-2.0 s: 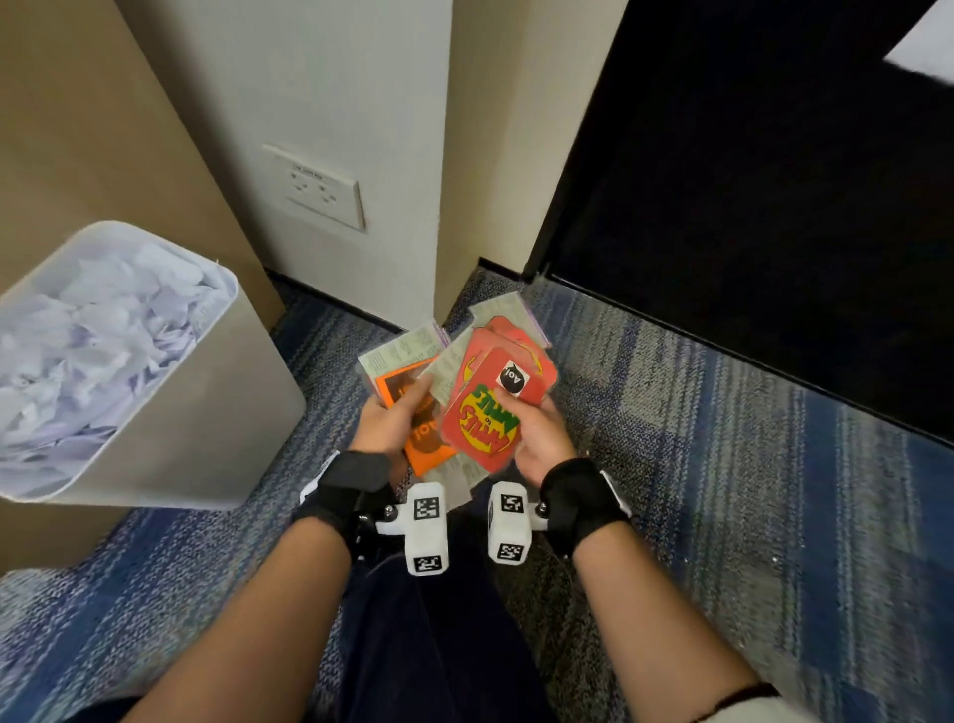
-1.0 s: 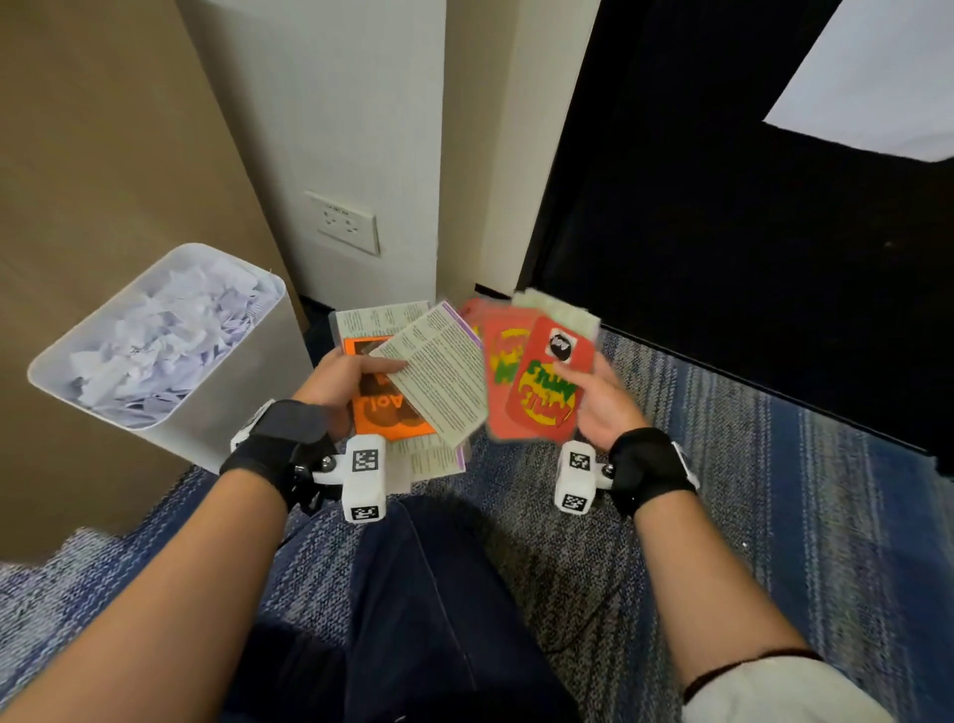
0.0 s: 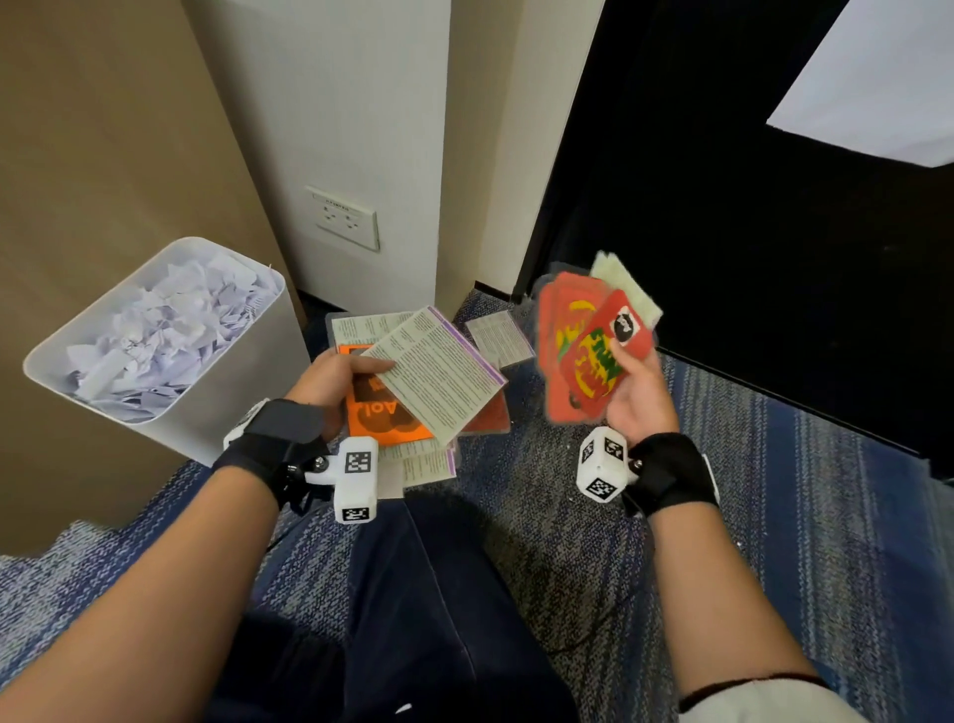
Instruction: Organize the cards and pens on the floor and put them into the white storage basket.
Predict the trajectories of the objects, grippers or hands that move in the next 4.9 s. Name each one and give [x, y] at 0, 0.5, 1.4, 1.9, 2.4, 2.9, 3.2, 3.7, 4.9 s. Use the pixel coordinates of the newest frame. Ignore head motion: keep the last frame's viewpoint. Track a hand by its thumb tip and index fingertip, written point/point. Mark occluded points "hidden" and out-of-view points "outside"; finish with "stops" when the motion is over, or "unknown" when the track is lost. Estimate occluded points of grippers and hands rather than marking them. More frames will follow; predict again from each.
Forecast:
stack of laminated cards: [417, 391] [462, 388] [458, 393] [459, 399] [465, 409] [445, 427] [438, 441] [441, 459] [379, 431]
red Apples to Apples card: hidden hidden [538, 579] [538, 579] [538, 579] [538, 579] [533, 570] [559, 525] [375, 398]
white AOL Mylife Protected cards: hidden hidden hidden hidden hidden hidden [461, 375] [461, 375] [434, 385]
left hand: [392, 371]/[401, 352] [424, 335]/[447, 347] [465, 379]/[455, 367] [457, 384]/[453, 370] [465, 371]/[461, 369] [458, 392]/[443, 390] [446, 402]/[424, 415] [449, 424]/[428, 432] [385, 406]/[372, 425]
right hand: [605, 344]/[610, 328] [510, 355]/[517, 337] [504, 332]/[500, 330] [586, 303]/[579, 295] [488, 343]/[493, 341] [503, 371]/[480, 379] [524, 531]/[565, 540] [546, 512]/[559, 516] [437, 422]/[458, 360]

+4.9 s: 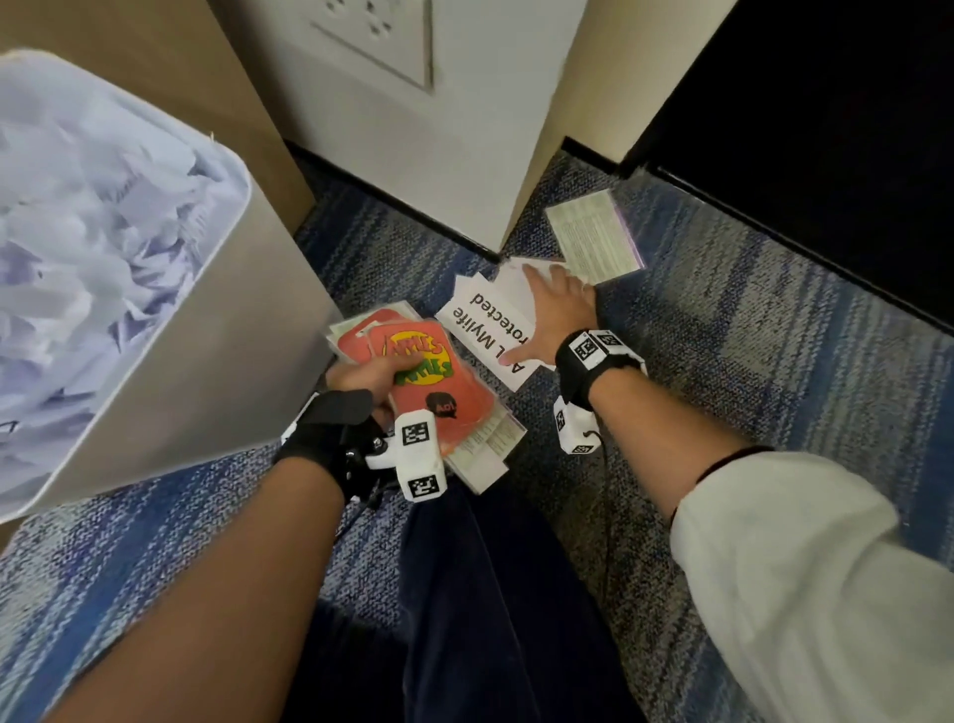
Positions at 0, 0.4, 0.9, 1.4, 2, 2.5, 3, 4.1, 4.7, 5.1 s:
stack of laminated cards: [428, 388] [425, 393] [424, 387] [473, 410] [533, 454] [538, 445] [464, 367] [424, 386] [440, 384] [462, 406]
red Apples to Apples card: [432, 380] [423, 386] [421, 383] [486, 460] hidden hidden hidden hidden hidden hidden
white AOL Mylife Protected cards: [504, 318] [508, 311] [499, 339] [643, 311] [575, 446] [528, 429] [446, 337] [404, 358] [416, 357] [436, 384]
text card with purple stripe: [593, 237] [593, 237] [593, 237] [593, 237] [593, 237] [593, 237] [593, 237] [489, 312] [537, 302] [674, 270]
left hand: [440, 361]/[416, 369] [433, 358]/[415, 368] [432, 362]/[416, 370] [471, 385]/[463, 384] [475, 356]/[528, 373] [577, 412]/[523, 377] [463, 341]/[437, 327] [417, 364]/[394, 360] [436, 356]/[410, 347] [462, 383]/[436, 353]
right hand: [503, 365]/[533, 271] [527, 342]/[551, 251] [510, 368]/[526, 320] [659, 322]/[660, 277] [584, 432]/[576, 363] [512, 468]/[571, 334] [596, 296]/[632, 274] [497, 346]/[523, 309] [548, 341]/[546, 303] [692, 318]/[687, 270]

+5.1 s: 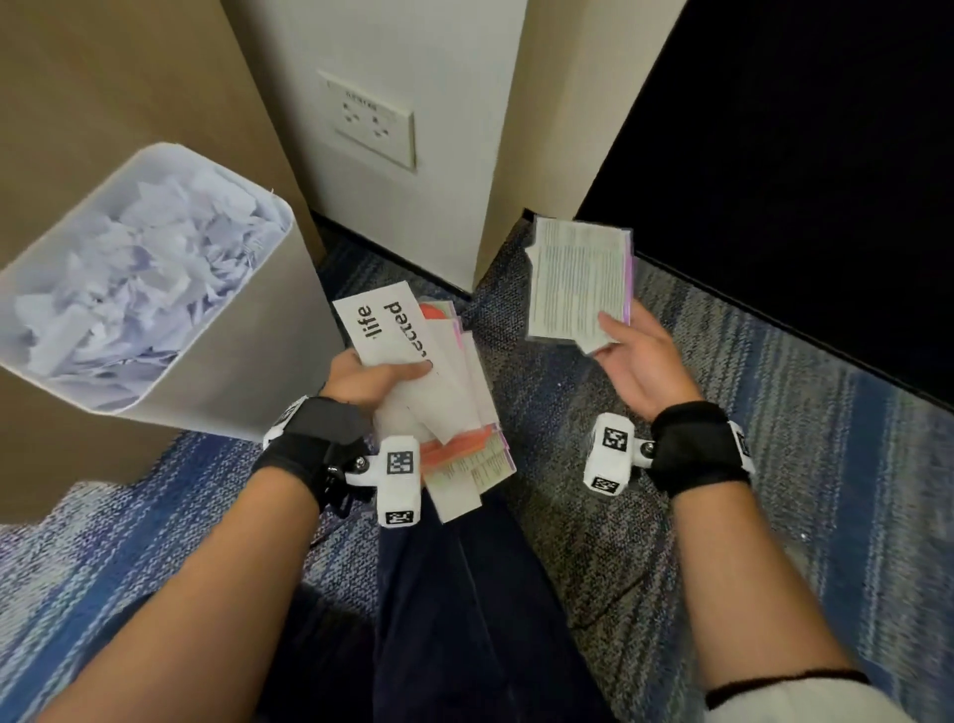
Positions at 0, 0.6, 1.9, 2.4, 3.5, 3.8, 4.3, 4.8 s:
stack of laminated cards: [432, 388] [503, 419] [470, 461] [481, 494] [466, 495] [453, 497] [481, 499] [486, 469]
white AOL Mylife Protected cards: [410, 358] [453, 311] [386, 351] [413, 381] [387, 394] [375, 388] [444, 381] [420, 363]
text card with purple stripe: [580, 283] [512, 392] [440, 422] [459, 467] [439, 462] hidden hidden hidden
left hand: [431, 367]/[414, 348] [531, 384]/[503, 354] [466, 432]/[463, 397] [481, 479]/[471, 436] [460, 465]/[462, 438] [453, 454]/[448, 428] [498, 476]/[487, 437] [486, 438]/[482, 415]
right hand: [599, 320]/[595, 287] [536, 403]/[548, 359] [618, 421]/[565, 422] [543, 444]/[538, 442] [566, 437]/[546, 409] [496, 522]/[466, 506] [510, 452]/[504, 428] [511, 506]/[498, 468]

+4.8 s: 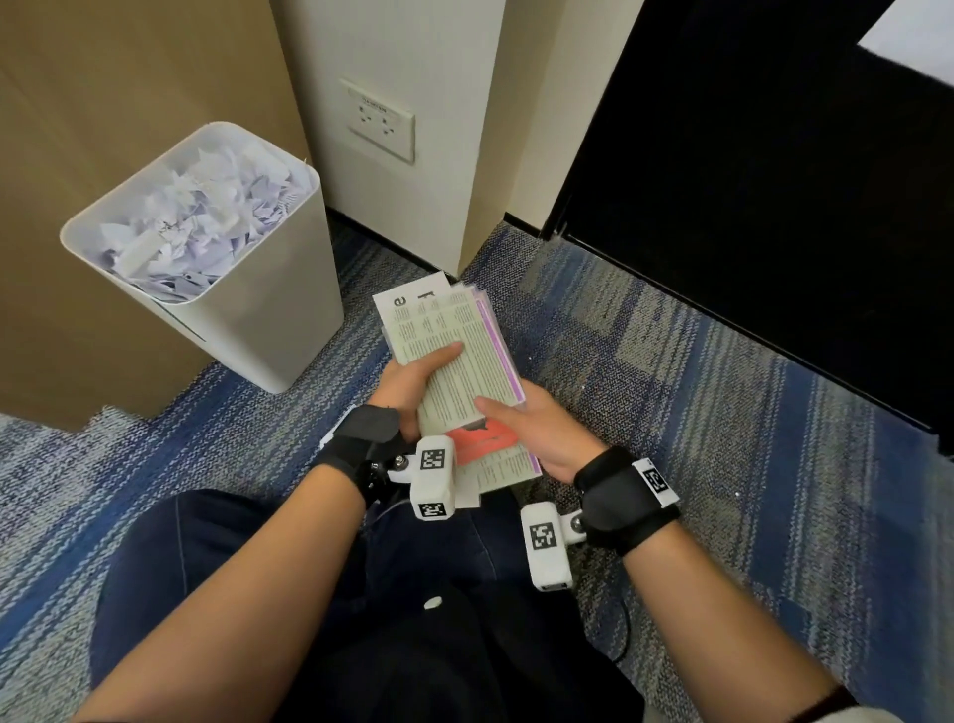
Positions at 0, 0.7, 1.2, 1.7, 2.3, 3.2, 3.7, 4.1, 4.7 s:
stack of laminated cards: [459, 380] [459, 295] [511, 284] [523, 327] [524, 297] [480, 350] [473, 338] [455, 205] outside
white AOL Mylife Protected cards: [411, 295] [376, 250] [432, 239] hidden hidden hidden hidden hidden hidden
left hand: [460, 354]/[458, 343] [464, 289]/[450, 280] [504, 293]/[490, 273] [524, 313]/[489, 281] [508, 291]/[492, 282] [476, 320]/[476, 306] [433, 277]/[454, 283] [432, 148]/[433, 169] unknown
right hand: [477, 402]/[469, 381] [513, 332]/[503, 327] [523, 334]/[536, 307] [535, 352]/[541, 307] [537, 320]/[552, 292] [520, 327]/[533, 295] [484, 318]/[494, 267] [482, 186]/[482, 157] unknown

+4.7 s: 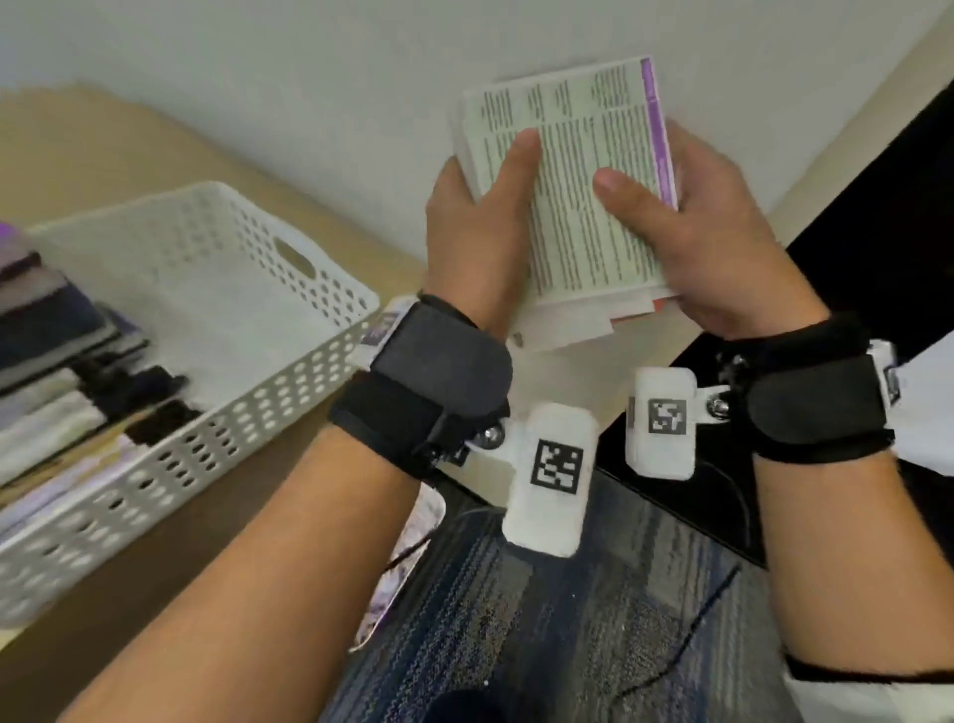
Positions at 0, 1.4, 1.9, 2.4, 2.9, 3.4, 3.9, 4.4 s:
stack of laminated cards: [574, 194] [241, 304] [224, 301] [194, 305] [212, 321] [213, 326] [171, 296] [187, 298]
left hand: [529, 142]/[525, 158] [139, 263]/[182, 211] [81, 212]/[135, 175] [58, 228]/[117, 213] [93, 180]/[123, 178] [89, 171]/[120, 173] [87, 193]/[120, 191] [80, 203]/[133, 181]
right hand: [603, 170]/[594, 131] [205, 287]/[235, 243] [226, 285]/[220, 204] [151, 360]/[219, 279] [169, 370]/[198, 255] [169, 359]/[187, 261] [167, 351]/[194, 322] [194, 342]/[192, 322]

